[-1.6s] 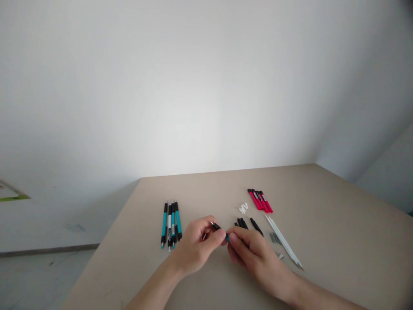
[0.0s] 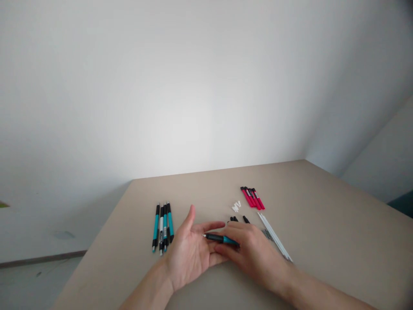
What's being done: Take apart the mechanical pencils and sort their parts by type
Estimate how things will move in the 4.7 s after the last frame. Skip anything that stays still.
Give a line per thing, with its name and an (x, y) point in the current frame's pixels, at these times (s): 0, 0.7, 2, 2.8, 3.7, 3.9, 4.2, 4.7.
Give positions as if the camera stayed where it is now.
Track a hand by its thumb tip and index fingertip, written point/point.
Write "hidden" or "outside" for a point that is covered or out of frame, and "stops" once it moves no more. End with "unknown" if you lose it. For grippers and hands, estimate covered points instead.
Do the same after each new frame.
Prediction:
teal pencil barrel: (227, 240) (256, 222) (230, 238) (220, 222) (227, 222) (228, 222) (237, 233) (237, 235)
black pencil grip: (214, 237) (243, 220) (221, 237) (209, 223) (218, 235) (219, 235) (227, 260) (228, 261)
left hand: (195, 207)/(225, 225) (196, 206)/(215, 216) (223, 241)/(228, 235) (207, 221)/(207, 236) (223, 234)/(222, 246) (227, 238)/(225, 247) (238, 242)/(237, 259) (238, 242)/(240, 262)
right hand: (217, 246)/(216, 247) (259, 235)/(261, 238) (236, 245)/(233, 256) (231, 214)/(231, 222) (236, 207)/(231, 199) (242, 198)/(231, 208) (243, 201)/(240, 209) (245, 200)/(240, 207)

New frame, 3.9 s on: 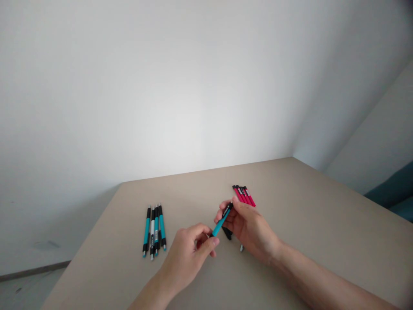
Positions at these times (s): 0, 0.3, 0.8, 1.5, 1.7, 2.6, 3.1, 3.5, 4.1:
teal pencil barrel: (221, 222) (229, 233) (230, 234) (226, 216) (226, 217) (224, 216) (231, 206) (231, 205) (238, 191)
black pencil grip: (212, 236) (219, 261) (221, 262) (214, 251) (214, 247) (214, 250) (212, 248) hidden hidden
left hand: (219, 238)/(217, 247) (230, 242)/(230, 259) (230, 242)/(233, 261) (222, 234)/(223, 245) (220, 231)/(224, 248) (222, 233)/(223, 241) (221, 233)/(221, 236) (218, 231)/(219, 243) (212, 229)/(215, 240)
right hand: (234, 197)/(223, 208) (235, 200)/(232, 209) (236, 199)/(231, 206) (221, 221)/(215, 211) (222, 223)/(218, 208) (219, 221)/(218, 218) (229, 208)/(226, 198) (230, 205)/(228, 198) (234, 194)/(236, 191)

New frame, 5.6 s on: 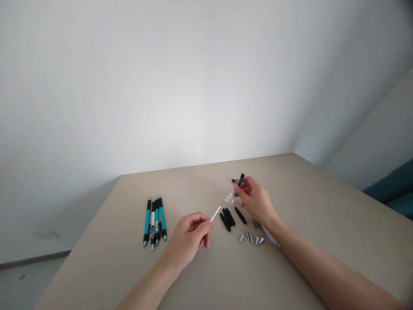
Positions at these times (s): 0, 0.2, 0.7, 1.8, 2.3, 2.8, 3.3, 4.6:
teal pencil barrel: (239, 184) (241, 183) (260, 178) (229, 210) (230, 208) (241, 194) (263, 176) (232, 215)
black pencil grip: hidden hidden (201, 237) (207, 243) (207, 240) (205, 242) stops
thin white lead tube: (216, 214) (215, 213) (212, 210) (219, 216) (220, 214) (223, 211) (246, 190) hidden
left hand: (212, 221)/(214, 231) (212, 221)/(214, 231) (209, 217)/(212, 227) (219, 221)/(222, 236) (218, 220)/(221, 232) (217, 222)/(219, 235) stops
right hand: (236, 187)/(236, 185) (237, 186)/(238, 185) (252, 180)/(253, 177) (214, 217)/(220, 228) (215, 212)/(221, 222) (227, 193)/(230, 203) (249, 173)/(247, 185) (216, 230)/(216, 229)

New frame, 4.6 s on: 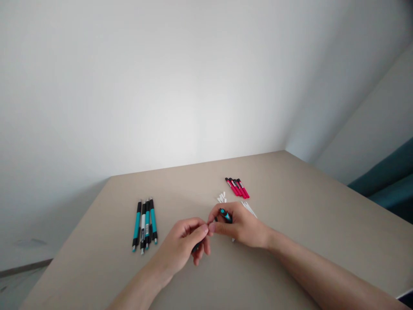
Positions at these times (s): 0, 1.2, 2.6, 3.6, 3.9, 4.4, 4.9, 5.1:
teal pencil barrel: (225, 215) (242, 205) (232, 190) (223, 221) (224, 220) (234, 193) (249, 184) (248, 191)
black pencil grip: (197, 246) (197, 248) (197, 237) (192, 231) (193, 231) (194, 232) (196, 238) (197, 238)
left hand: (212, 225)/(212, 239) (212, 226)/(212, 240) (203, 216)/(206, 224) (197, 211)/(199, 219) (198, 212)/(200, 220) (200, 213)/(201, 220) (205, 217)/(206, 227) (206, 218)/(205, 230)
right hand: (209, 232)/(209, 230) (247, 212)/(248, 215) (226, 192)/(230, 202) (219, 233)/(216, 214) (221, 232)/(217, 212) (231, 194)/(228, 195) (251, 183)/(248, 183) (249, 183)/(246, 184)

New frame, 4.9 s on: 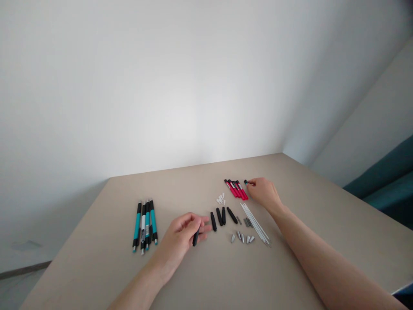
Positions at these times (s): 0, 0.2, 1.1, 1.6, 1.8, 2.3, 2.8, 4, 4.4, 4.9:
black pencil grip: (196, 237) (196, 237) (197, 229) (196, 229) (197, 229) (200, 216) (210, 218) (214, 223) stops
left hand: (204, 217)/(205, 227) (205, 217)/(205, 229) (202, 214)/(200, 221) (201, 215)/(200, 220) (201, 215)/(202, 221) (201, 216)/(202, 217) (207, 237)/(217, 231) (204, 232)/(213, 227) (204, 233)/(213, 228) (203, 233)/(212, 231)
right hand: (249, 185)/(246, 185) (247, 184)/(245, 186) (230, 211)/(232, 218) (227, 211)/(232, 218) (227, 209)/(231, 217) (220, 204)/(220, 211) (220, 217)/(212, 213) (214, 231)/(211, 224) (216, 231)/(207, 215) (217, 234)/(207, 215)

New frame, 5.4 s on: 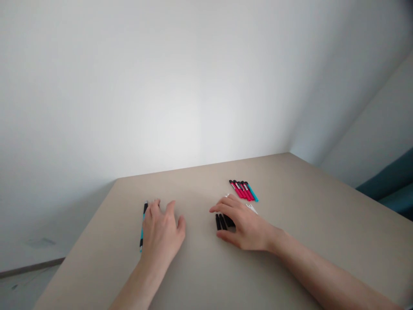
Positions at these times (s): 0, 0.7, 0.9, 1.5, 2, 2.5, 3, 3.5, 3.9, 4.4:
teal mechanical pencil: (165, 214) (171, 205) (177, 207) (204, 217) (207, 222) (208, 222) (204, 211) (200, 216) (201, 222) (206, 227)
left hand: (179, 214)/(175, 203) (168, 217)/(173, 208) (169, 212)/(174, 200) (201, 223)/(209, 215) (203, 225)/(206, 235) (205, 221)/(204, 232) (191, 212)/(189, 222) (188, 208)/(177, 231) (206, 223)/(205, 216) (207, 231)/(211, 238)
right hand: (220, 234)/(211, 215) (221, 228)/(214, 216) (222, 219)/(214, 206) (222, 207)/(234, 224) (221, 210)/(234, 226) (223, 207)/(236, 225) (225, 198)/(238, 224) (226, 204)/(231, 222) (218, 205)/(231, 230) (216, 222)/(223, 235)

